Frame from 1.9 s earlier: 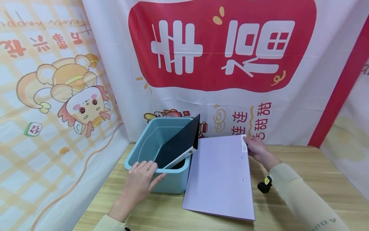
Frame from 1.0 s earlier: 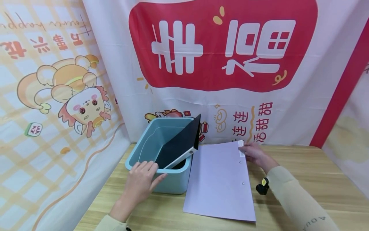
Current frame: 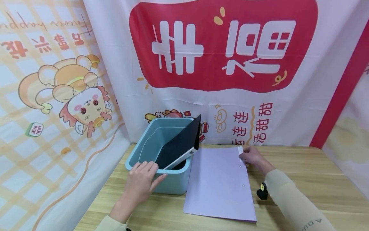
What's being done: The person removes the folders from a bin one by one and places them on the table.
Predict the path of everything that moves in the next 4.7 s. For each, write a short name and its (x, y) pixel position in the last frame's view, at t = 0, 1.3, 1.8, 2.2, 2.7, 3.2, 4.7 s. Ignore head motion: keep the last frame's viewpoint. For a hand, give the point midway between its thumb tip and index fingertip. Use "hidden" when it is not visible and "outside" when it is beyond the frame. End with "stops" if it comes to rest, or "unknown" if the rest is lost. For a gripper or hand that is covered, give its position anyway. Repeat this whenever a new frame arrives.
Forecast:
right hand: (237, 154) (239, 157) (234, 158) (227, 158) (221, 156) (214, 154) (193, 151)

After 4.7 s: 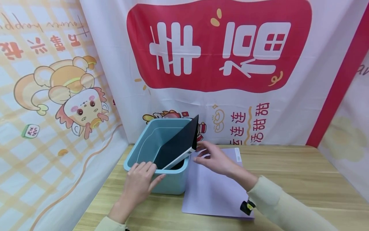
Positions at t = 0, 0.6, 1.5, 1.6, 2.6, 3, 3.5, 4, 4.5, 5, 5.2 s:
black folder: (177, 147) (177, 147) (174, 146) (174, 146) (172, 145) (171, 145) (172, 144) (174, 143) (176, 140) (179, 137) (181, 136)
right hand: (191, 151) (185, 148) (180, 140) (180, 140) (175, 141) (175, 143) (178, 141) (182, 140) (188, 139) (192, 134) (194, 133)

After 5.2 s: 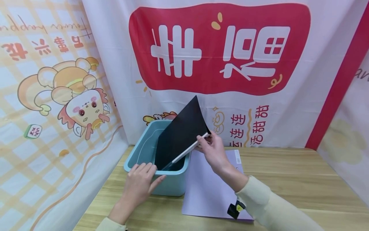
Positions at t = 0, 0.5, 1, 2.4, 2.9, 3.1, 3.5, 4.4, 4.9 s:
black folder: (182, 137) (186, 135) (188, 133) (197, 129) (201, 129) (204, 129) (207, 127) (216, 123) (221, 122)
right hand: (195, 135) (200, 133) (204, 133) (219, 129) (225, 129) (228, 127) (233, 124) (245, 117) (252, 111)

